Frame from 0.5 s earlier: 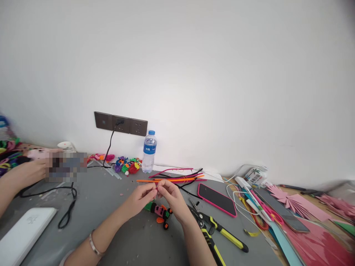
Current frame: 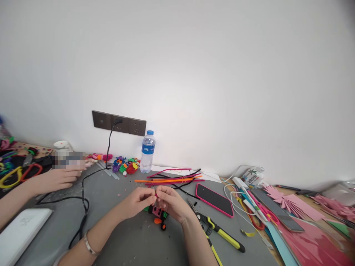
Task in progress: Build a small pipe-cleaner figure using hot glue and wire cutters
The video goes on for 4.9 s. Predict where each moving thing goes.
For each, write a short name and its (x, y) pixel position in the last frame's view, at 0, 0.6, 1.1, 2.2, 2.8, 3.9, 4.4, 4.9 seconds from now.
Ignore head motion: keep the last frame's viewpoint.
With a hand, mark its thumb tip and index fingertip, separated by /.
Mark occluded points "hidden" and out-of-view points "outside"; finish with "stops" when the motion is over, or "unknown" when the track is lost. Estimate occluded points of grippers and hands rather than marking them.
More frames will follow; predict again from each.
small folded magenta pipe-cleaner piece: (156, 194) (151, 184) (151, 184) (145, 185) (141, 194) stops
short straight magenta pipe cleaner: hidden (151, 194) (151, 194) (151, 194) (146, 195) (148, 189) (153, 188) (154, 187)
left hand: (157, 195)/(149, 205) (150, 184)/(148, 193) (150, 185)/(146, 196) (146, 186)/(145, 191) (140, 195)/(142, 199) (138, 189)/(141, 189) (148, 188)/(147, 190) (141, 191)/(142, 196)
right hand: (157, 191)/(157, 196) (154, 187)/(150, 185) (154, 186)/(150, 185) (157, 187)/(153, 181) (151, 197)/(150, 199) (158, 190)/(157, 192) (158, 188)/(154, 188) (159, 182)/(158, 184)

